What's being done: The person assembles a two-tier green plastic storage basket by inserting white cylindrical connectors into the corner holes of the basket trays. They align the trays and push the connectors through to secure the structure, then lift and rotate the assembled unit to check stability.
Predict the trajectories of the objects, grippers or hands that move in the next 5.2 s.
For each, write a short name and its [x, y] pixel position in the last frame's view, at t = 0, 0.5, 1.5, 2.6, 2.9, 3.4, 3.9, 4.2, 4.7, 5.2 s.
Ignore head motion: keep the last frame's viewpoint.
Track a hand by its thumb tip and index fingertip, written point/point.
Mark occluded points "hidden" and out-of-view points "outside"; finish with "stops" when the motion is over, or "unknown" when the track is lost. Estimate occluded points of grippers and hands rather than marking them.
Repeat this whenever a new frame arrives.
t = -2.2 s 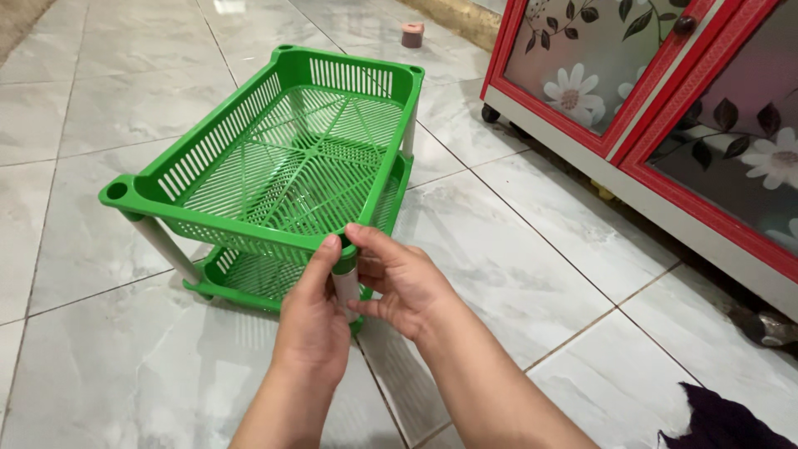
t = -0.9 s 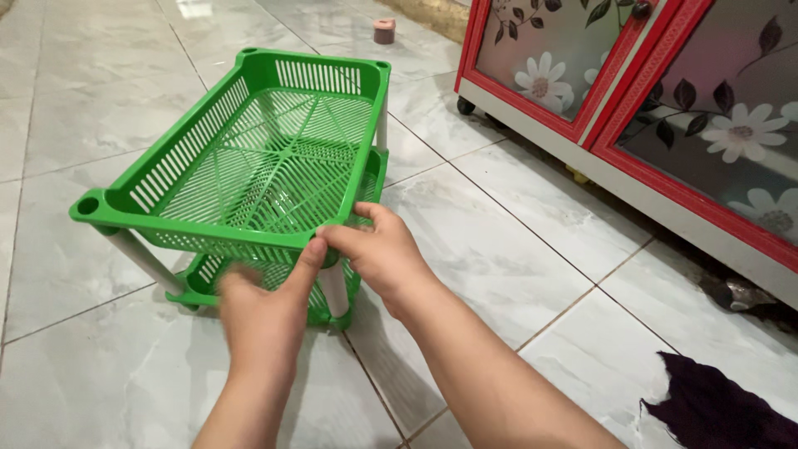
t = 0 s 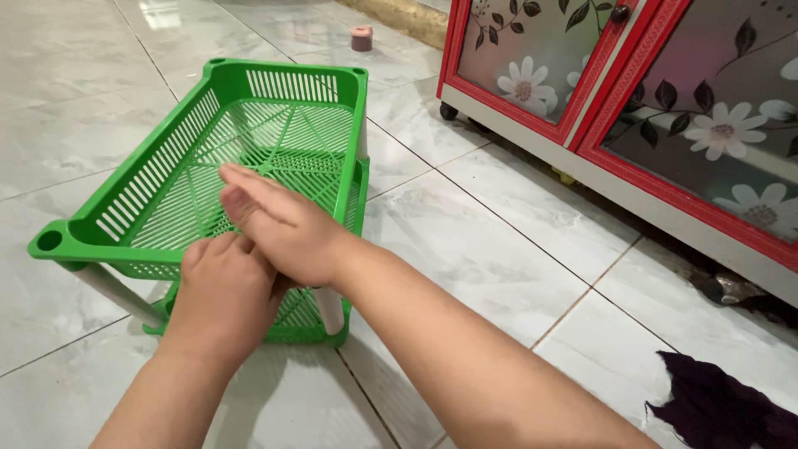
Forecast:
green two-tier plastic basket rack: [239, 190] [240, 192] [243, 183] [223, 172] [227, 175] [232, 175] [248, 184] [248, 195] [246, 198] [250, 207]
left hand: [294, 274]/[283, 255] [303, 289]/[283, 259] [304, 269]/[268, 270] [311, 240]/[267, 251] [310, 269]/[286, 244] [310, 262]/[277, 246] [266, 307]/[241, 263] [235, 330]/[215, 280] [170, 293]/[164, 274] [68, 297]/[97, 257]
right hand: [233, 194]/[227, 171] [301, 239]/[348, 170] [296, 236]/[290, 258] [295, 215]/[295, 236] [298, 229]/[293, 245] [295, 230]/[293, 244] [307, 222]/[320, 176] [327, 237]/[290, 228] [362, 240]/[293, 210] [403, 219]/[362, 186]

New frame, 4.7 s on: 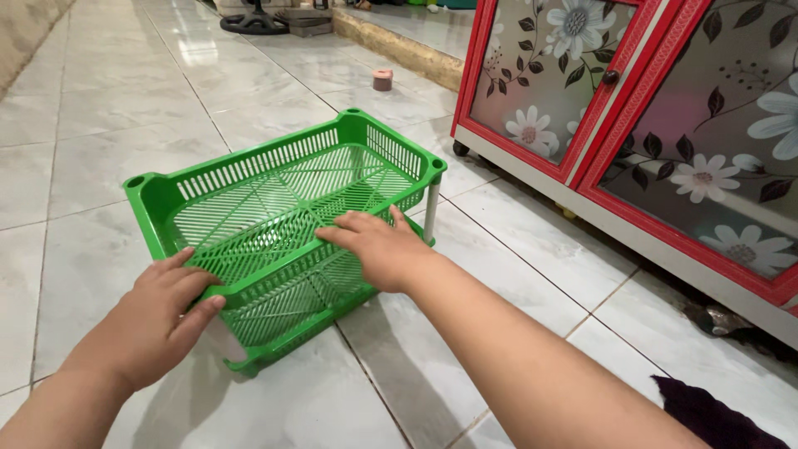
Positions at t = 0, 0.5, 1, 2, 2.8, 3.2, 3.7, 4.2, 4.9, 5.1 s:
green two-tier plastic basket rack: [287, 224] [289, 232] [281, 238] [261, 238] [234, 243] [217, 257] [210, 263] [180, 277] [212, 289] [216, 291]
left hand: [221, 303]/[214, 287] [137, 304]/[160, 270] [242, 304]/[255, 251] [236, 300]/[240, 258] [242, 289]/[240, 284] [155, 322]/[183, 295] [135, 342]/[111, 275] [244, 356]/[159, 327] [67, 377]/[4, 312] [38, 383]/outside
right hand: [382, 263]/[324, 235] [418, 245]/[383, 216] [378, 258]/[367, 259] [375, 255]/[351, 246] [267, 284]/[263, 273] [287, 270]/[291, 266] [275, 315]/[239, 297] [193, 338]/[185, 322] [321, 295]/[272, 280] [350, 281]/[313, 270]

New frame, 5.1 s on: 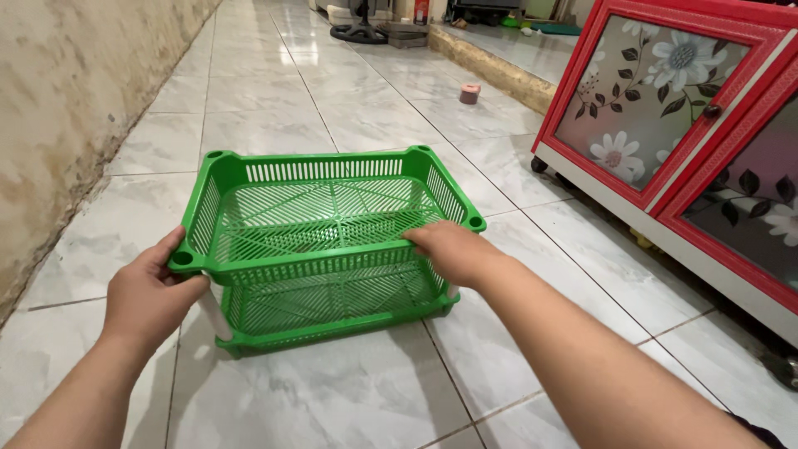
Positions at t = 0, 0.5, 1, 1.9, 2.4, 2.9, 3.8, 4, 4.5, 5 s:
left hand: [204, 278]/[180, 231] [204, 281]/[180, 231] [206, 281]/[183, 230] [206, 281]/[183, 231] [207, 279]/[184, 226] [313, 277]/[299, 238] [308, 262]/[289, 257] [282, 256]/[272, 252] [295, 252]/[300, 255] [346, 304]/[310, 292]
right hand: [435, 249]/[405, 236] [454, 249]/[424, 234] [456, 252]/[427, 235] [456, 252]/[427, 235] [459, 256]/[426, 236] [439, 266]/[418, 259] [385, 339]/[388, 291] [387, 305]/[389, 267] [357, 300]/[396, 278] [350, 291]/[364, 277]

